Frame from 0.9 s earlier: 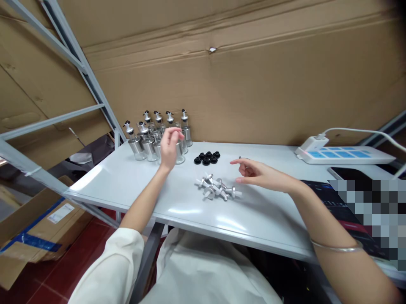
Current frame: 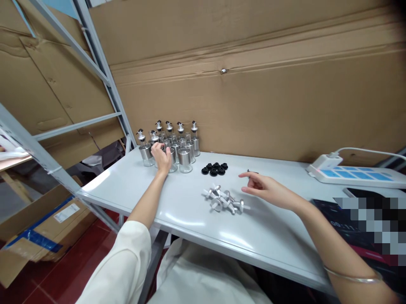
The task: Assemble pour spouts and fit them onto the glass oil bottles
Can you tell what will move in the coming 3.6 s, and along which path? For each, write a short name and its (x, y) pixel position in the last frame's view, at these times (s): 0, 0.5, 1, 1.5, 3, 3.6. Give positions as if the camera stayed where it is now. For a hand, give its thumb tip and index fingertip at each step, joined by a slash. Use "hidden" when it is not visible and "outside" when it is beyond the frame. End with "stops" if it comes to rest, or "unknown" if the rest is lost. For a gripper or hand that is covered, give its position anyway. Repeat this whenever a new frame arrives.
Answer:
assembled silver and black pour spout: (154, 137) (153, 136) (151, 137) (153, 136) (228, 190) (223, 187)
left hand: (165, 147)/(162, 144) (156, 137)/(155, 136) (155, 139)/(153, 136) (154, 135)/(152, 132) (233, 199)/(226, 186) (228, 198)/(226, 181)
right hand: (241, 188)/(238, 181) (239, 188)/(237, 182) (238, 187)/(235, 183) (238, 188)/(235, 183) (230, 191)/(230, 187) (233, 187)/(227, 186)

